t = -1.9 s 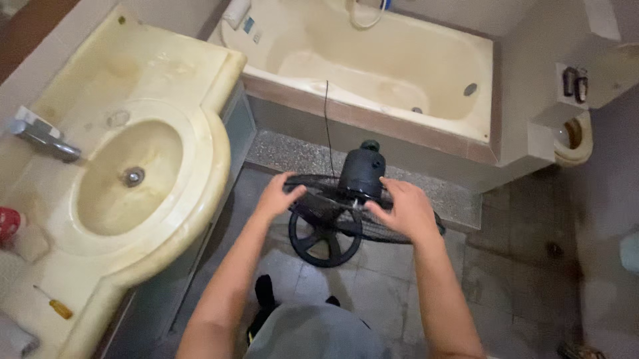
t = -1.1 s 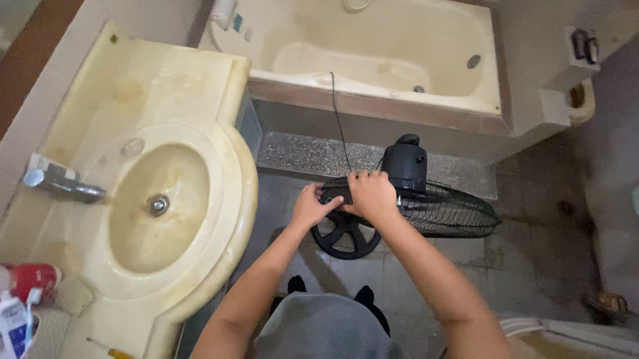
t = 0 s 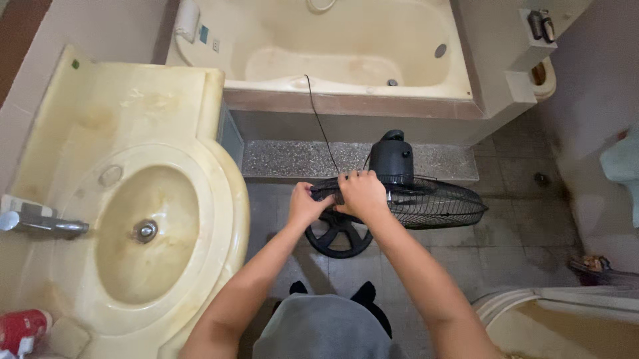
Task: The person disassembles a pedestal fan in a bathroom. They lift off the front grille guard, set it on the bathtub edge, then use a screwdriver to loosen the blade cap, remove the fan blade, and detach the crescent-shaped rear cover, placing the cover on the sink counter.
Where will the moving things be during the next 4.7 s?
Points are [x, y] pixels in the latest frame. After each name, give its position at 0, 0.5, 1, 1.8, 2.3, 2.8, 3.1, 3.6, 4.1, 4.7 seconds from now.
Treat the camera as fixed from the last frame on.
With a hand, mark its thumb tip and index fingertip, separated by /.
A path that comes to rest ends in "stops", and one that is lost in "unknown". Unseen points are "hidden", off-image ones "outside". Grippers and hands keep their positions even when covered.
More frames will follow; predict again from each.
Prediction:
black pedestal fan: [389, 177] [390, 176] [389, 183] [405, 191] [409, 195] [413, 195] [413, 191] [412, 187] [402, 179] [404, 167]
round wire front grille: [401, 211] [402, 210] [400, 213] [391, 222] [392, 221] [398, 223] [395, 219] [392, 215] [373, 209] [364, 203]
left hand: [335, 197]/[310, 187] [334, 194]/[316, 181] [331, 198]/[316, 179] [462, 239]/[462, 191] [450, 232]/[441, 204] [454, 234]/[445, 204] [453, 230]/[444, 200] [451, 227]/[444, 198] [437, 226]/[431, 195] [428, 212]/[421, 179]
right hand: [340, 210]/[347, 180] [342, 206]/[349, 177] [345, 202]/[348, 181] [480, 207]/[477, 200] [463, 212]/[459, 210] [477, 208]/[471, 213] [471, 205]/[463, 202] [472, 205]/[467, 188] [450, 207]/[437, 211] [422, 207]/[416, 207]

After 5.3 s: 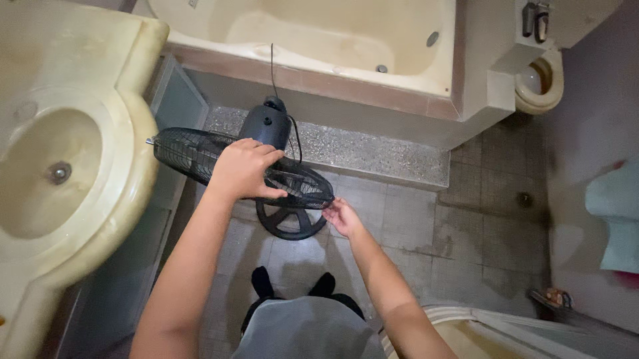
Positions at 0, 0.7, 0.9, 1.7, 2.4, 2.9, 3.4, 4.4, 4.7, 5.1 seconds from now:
black pedestal fan: [263, 139] [261, 135] [262, 135] [266, 139] [283, 151] [271, 159] [261, 161] [289, 161] stops
round wire front grille: [238, 177] [239, 175] [239, 175] [244, 182] [271, 190] [249, 200] [254, 197] [292, 200] stops
left hand: [284, 195]/[279, 155] [284, 193]/[279, 153] [286, 193]/[280, 153] [296, 194]/[288, 155] [335, 183]/[335, 153] [198, 172]/[196, 132] [195, 187]/[204, 149] [244, 168]/[259, 172] stops
right hand: [330, 194]/[326, 192] [329, 190]/[322, 189] [332, 190]/[322, 187] [337, 186]/[328, 187] [341, 186]/[340, 164] [263, 186]/[274, 162] [183, 182]/[195, 150] [211, 180]/[228, 161] stops

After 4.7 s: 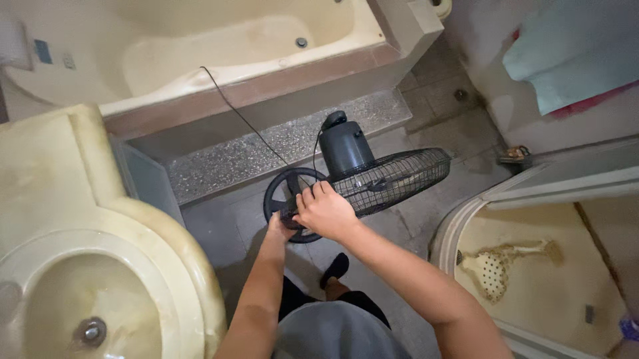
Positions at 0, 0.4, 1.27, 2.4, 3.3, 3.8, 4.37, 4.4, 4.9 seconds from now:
black pedestal fan: [349, 163] [349, 164] [349, 166] [349, 173] [345, 179] stops
round wire front grille: [367, 194] [366, 194] [368, 195] [369, 204] [377, 230] [437, 254] [494, 251] [494, 250] [454, 238]
left hand: [284, 197]/[301, 193] [285, 200]/[296, 194] [265, 213]/[268, 194] [278, 215]/[257, 196] [292, 238]/[274, 237] [378, 257]/[374, 239] [414, 239]/[403, 238] [413, 237]/[402, 237] [369, 221]/[376, 226]
right hand: [298, 221]/[304, 195] [297, 220]/[303, 195] [291, 218]/[301, 201] [438, 144]/[433, 129] [452, 181]/[437, 174] [509, 272]/[499, 258] [557, 305]/[558, 277] [558, 304]/[559, 277] [552, 242]/[535, 230]

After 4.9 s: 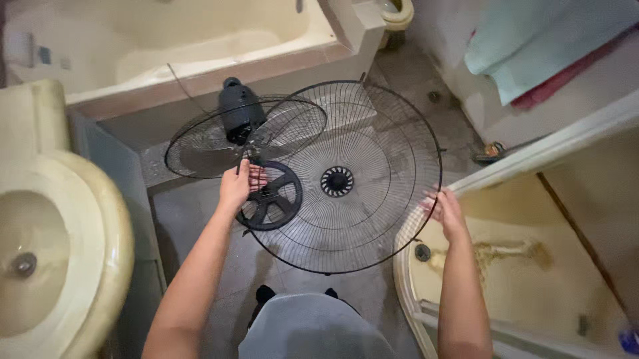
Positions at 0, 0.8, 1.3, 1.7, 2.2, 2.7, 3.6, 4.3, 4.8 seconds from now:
round wire front grille: [337, 181] [296, 181] [293, 186] [291, 186] [341, 175] [423, 143] [420, 27] outside [297, 11]
left hand: [245, 156]/[263, 168] [193, 138]/[221, 158] [197, 141]/[216, 170] [192, 137]/[218, 167] [257, 145]/[249, 141] [328, 141]/[341, 143] [330, 37]/[344, 44] [250, 32]/[261, 35] [254, 54]/[261, 56]
right hand: [437, 187]/[431, 181] [408, 156]/[386, 159] [405, 161]/[384, 163] [397, 158]/[377, 161] [452, 175]/[426, 175] [527, 187]/[498, 179] [505, 61]/[482, 64] outside/[363, 1] [346, 30]/[343, 22]

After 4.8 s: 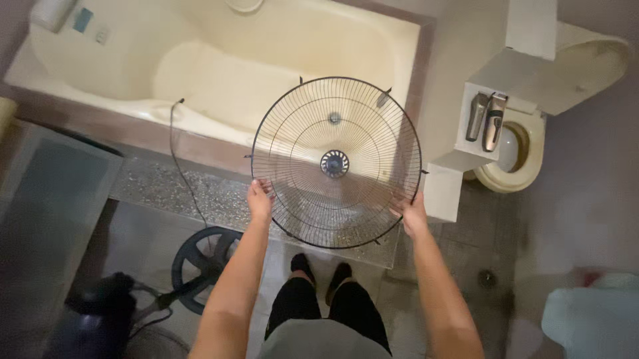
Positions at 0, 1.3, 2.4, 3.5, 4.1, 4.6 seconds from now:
round wire front grille: [334, 164] [354, 156] [141, 340] stops
left hand: [254, 176]/[267, 178] [299, 167]/[291, 162] [257, 300]/[248, 280] outside outside outside
right hand: [401, 199]/[405, 185] [389, 192]/[404, 175] [250, 235]/[226, 210] outside outside outside

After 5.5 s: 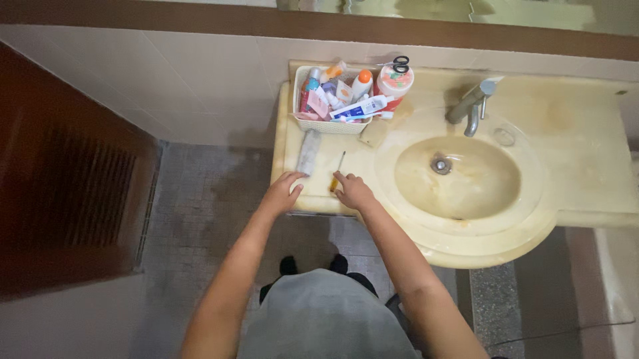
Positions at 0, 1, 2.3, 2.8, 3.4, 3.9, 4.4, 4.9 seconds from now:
yellow-handled screwdriver: [336, 176] [352, 186] outside outside outside outside outside outside
left hand: [302, 186]/[305, 175] [317, 191]/[322, 178] outside outside outside outside outside outside
right hand: [336, 193]/[335, 173] [348, 198]/[355, 191] outside outside outside outside outside outside

